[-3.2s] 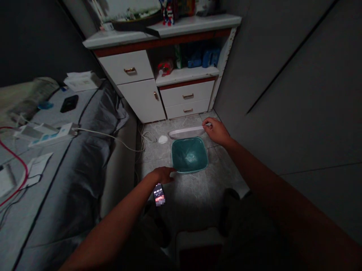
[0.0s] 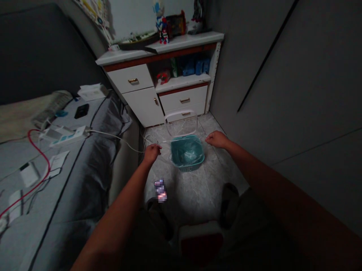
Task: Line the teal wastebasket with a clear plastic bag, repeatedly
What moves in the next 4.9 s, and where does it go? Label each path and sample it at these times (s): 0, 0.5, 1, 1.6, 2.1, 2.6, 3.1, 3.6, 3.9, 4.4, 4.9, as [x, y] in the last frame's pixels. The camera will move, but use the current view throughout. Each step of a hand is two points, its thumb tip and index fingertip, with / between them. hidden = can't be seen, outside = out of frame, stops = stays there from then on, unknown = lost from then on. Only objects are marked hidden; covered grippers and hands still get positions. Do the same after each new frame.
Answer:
white wastebasket rim ring: [182, 123] [182, 123] [182, 123] [182, 123] [182, 123] [182, 123] [182, 123] [180, 124] [183, 147] stops
clear plastic bag: [186, 152] [186, 148] [186, 156] [183, 181] [192, 200] [190, 184] [194, 178] [195, 183] stops
left hand: [158, 147]/[162, 148] [152, 136]/[153, 135] [127, 161]/[134, 144] [120, 145]/[126, 135] [163, 157]/[162, 158] [163, 158]/[160, 158] [166, 155]/[164, 151] [158, 147]/[159, 145] [160, 148]/[161, 148] [171, 156]/[167, 161] [155, 113]/[155, 129]
right hand: [207, 141]/[206, 142] [216, 131]/[211, 132] [241, 140]/[244, 142] [240, 136]/[239, 136] unknown

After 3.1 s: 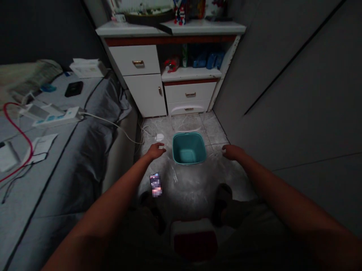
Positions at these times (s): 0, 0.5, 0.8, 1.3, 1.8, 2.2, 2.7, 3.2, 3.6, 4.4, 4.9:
white wastebasket rim ring: [187, 119] [187, 119] [189, 145] [193, 147] [193, 147] [193, 147] [193, 147] [193, 147] [191, 147] [188, 143] [185, 122]
left hand: [167, 150]/[165, 146] [162, 141]/[162, 139] [163, 142]/[164, 143] [173, 152]/[168, 156] [168, 104]/[164, 122] [159, 60]/[167, 99] [146, 59]/[156, 88] [172, 141]/[172, 143] [170, 152]/[170, 148] [167, 150]/[171, 149] [166, 152]/[169, 150]
right hand: [224, 154]/[222, 149] [203, 118]/[204, 112] [214, 148]/[209, 144] [210, 162]/[215, 166] [221, 115]/[227, 126] [250, 63]/[233, 97] [216, 87]/[221, 104] [207, 158]/[207, 159] [199, 163]/[197, 161] [205, 153]/[204, 152] [198, 117]/[199, 114]

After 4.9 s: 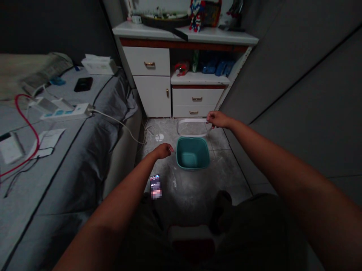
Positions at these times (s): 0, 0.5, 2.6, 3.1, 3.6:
clear plastic bag: [194, 187] [194, 187] [209, 120] [197, 154] [205, 139]
right hand: [206, 123]/[207, 120] [209, 118]/[205, 113] [240, 168]/[236, 165] [257, 134]/[252, 133] [246, 146]/[253, 114]

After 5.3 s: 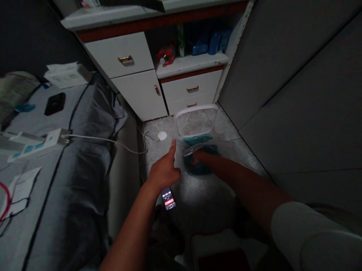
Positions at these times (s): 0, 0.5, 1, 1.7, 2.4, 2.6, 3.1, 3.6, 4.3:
clear plastic bag: [198, 154] [199, 154] [199, 155] [202, 159] [201, 158] [201, 159] [203, 162] [201, 161] [200, 159]
left hand: [175, 172]/[173, 141] [177, 159]/[173, 144] [178, 157]/[175, 145] [183, 162]/[187, 159] [179, 169]/[181, 168] [178, 173]/[181, 172] [182, 177]/[183, 179] [181, 172]/[180, 166] [176, 152]/[176, 152]

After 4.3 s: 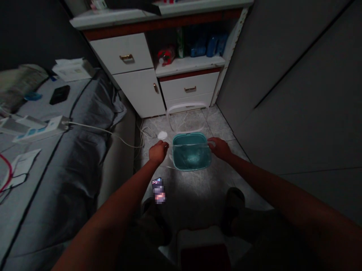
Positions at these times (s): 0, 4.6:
left hand: [168, 146]/[168, 147] [181, 151]/[181, 150]

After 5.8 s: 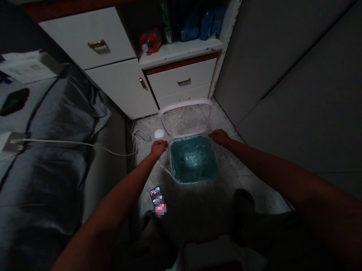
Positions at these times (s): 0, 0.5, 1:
white wastebasket rim ring: [186, 118] [185, 119] [195, 155]
left hand: [167, 141]/[167, 145] [160, 129]/[162, 129] [170, 150]/[171, 147]
right hand: [209, 135]/[210, 138] [213, 117]/[210, 118] [215, 146]/[210, 142]

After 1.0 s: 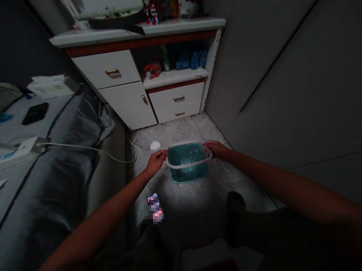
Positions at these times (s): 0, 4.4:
left hand: [168, 153]/[168, 152] [172, 179]/[166, 161]
right hand: [206, 149]/[202, 147] [179, 169]/[178, 165]

